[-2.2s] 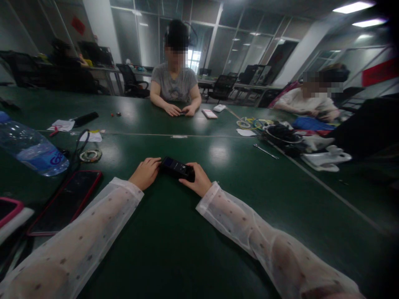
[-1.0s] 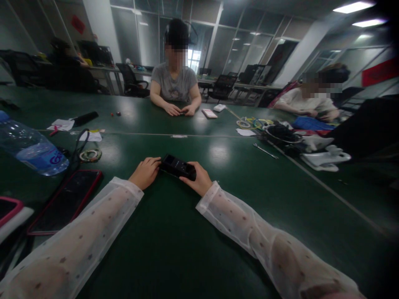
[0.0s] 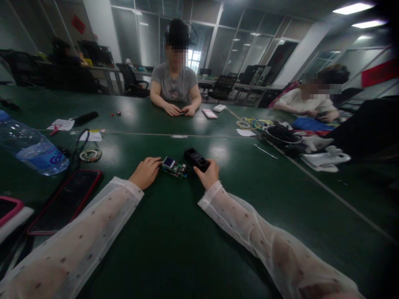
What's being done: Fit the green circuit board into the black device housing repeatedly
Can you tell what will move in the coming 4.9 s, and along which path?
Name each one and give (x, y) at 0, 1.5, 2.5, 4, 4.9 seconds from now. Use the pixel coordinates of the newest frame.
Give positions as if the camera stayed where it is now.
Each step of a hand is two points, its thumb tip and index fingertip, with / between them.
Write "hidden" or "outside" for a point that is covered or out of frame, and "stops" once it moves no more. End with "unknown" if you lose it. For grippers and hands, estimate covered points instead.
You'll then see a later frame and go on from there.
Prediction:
black device housing: (197, 160) (196, 160) (179, 164) (177, 168) (177, 168)
right hand: (196, 166)/(205, 160) (196, 167)/(204, 159) (184, 175)/(187, 161) (181, 181)/(184, 165) (181, 179)/(184, 165)

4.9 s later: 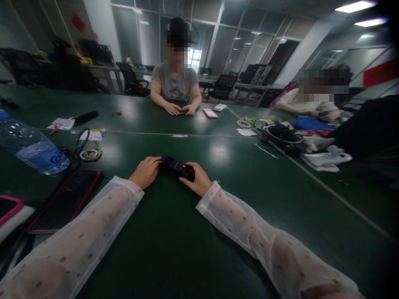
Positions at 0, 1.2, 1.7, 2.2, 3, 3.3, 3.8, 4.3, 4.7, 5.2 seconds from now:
black device housing: (178, 168) (196, 159) (196, 160) (196, 160) (182, 159) (179, 163) (177, 168) stops
right hand: (182, 179)/(184, 165) (196, 166)/(204, 160) (194, 167)/(204, 158) (196, 168)/(204, 160) (187, 171)/(193, 157) (185, 173)/(189, 159) (182, 179)/(184, 163) stops

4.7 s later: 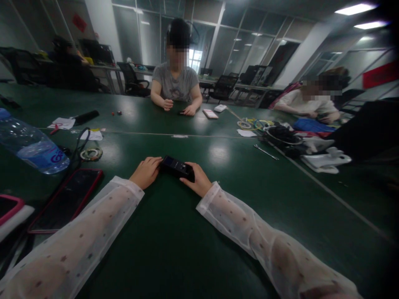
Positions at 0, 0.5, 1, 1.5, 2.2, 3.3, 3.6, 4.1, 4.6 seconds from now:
black device housing: (178, 168) (179, 167) (180, 166) (185, 158) (196, 160) (196, 160) (196, 160) (191, 155) (179, 164)
right hand: (182, 179)/(184, 163) (183, 178)/(185, 163) (184, 176)/(187, 161) (190, 170)/(197, 155) (196, 167)/(204, 159) (196, 166)/(204, 158) (196, 167)/(204, 158) (193, 166)/(201, 157) (184, 176)/(189, 162)

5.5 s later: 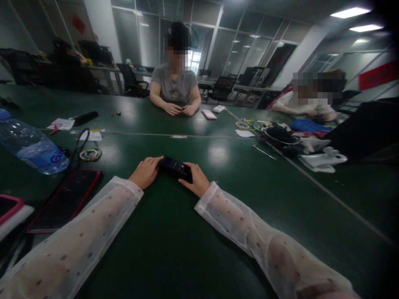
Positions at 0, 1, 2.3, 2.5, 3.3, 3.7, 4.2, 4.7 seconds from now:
black device housing: (176, 169) (177, 169) (177, 168) (177, 168) (181, 161) (197, 153) (194, 161) (194, 161)
right hand: (181, 180)/(183, 164) (181, 180)/(183, 164) (182, 178)/(185, 164) (183, 178)/(185, 164) (185, 172)/(191, 159) (197, 163)/(206, 155) (194, 167)/(204, 158) (194, 167)/(203, 158)

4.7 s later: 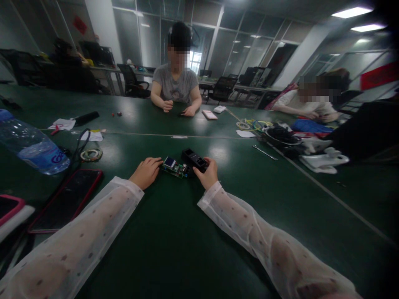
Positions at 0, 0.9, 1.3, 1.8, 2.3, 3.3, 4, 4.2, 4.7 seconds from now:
black device housing: (195, 161) (195, 161) (189, 155) (180, 163) (178, 169) (179, 168) (197, 154) (197, 158) (195, 161)
right hand: (195, 167)/(204, 159) (195, 167)/(203, 159) (191, 167)/(200, 156) (185, 174)/(190, 160) (182, 179)/(185, 165) (182, 178)/(185, 165) (196, 164)/(205, 156) (196, 165)/(204, 158) (194, 167)/(204, 157)

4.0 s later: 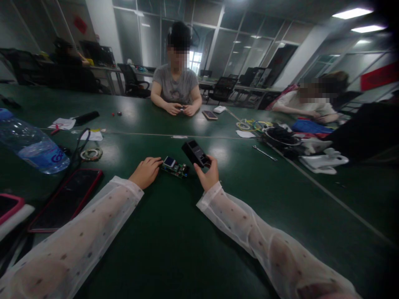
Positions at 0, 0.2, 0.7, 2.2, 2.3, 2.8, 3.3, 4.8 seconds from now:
black device housing: (196, 154) (196, 158) (195, 161) (182, 160) (180, 161) (177, 168) stops
right hand: (196, 164)/(205, 156) (196, 165)/(204, 158) (194, 167)/(204, 157) (187, 171)/(193, 157) (186, 172)/(191, 158) (182, 179)/(184, 164) stops

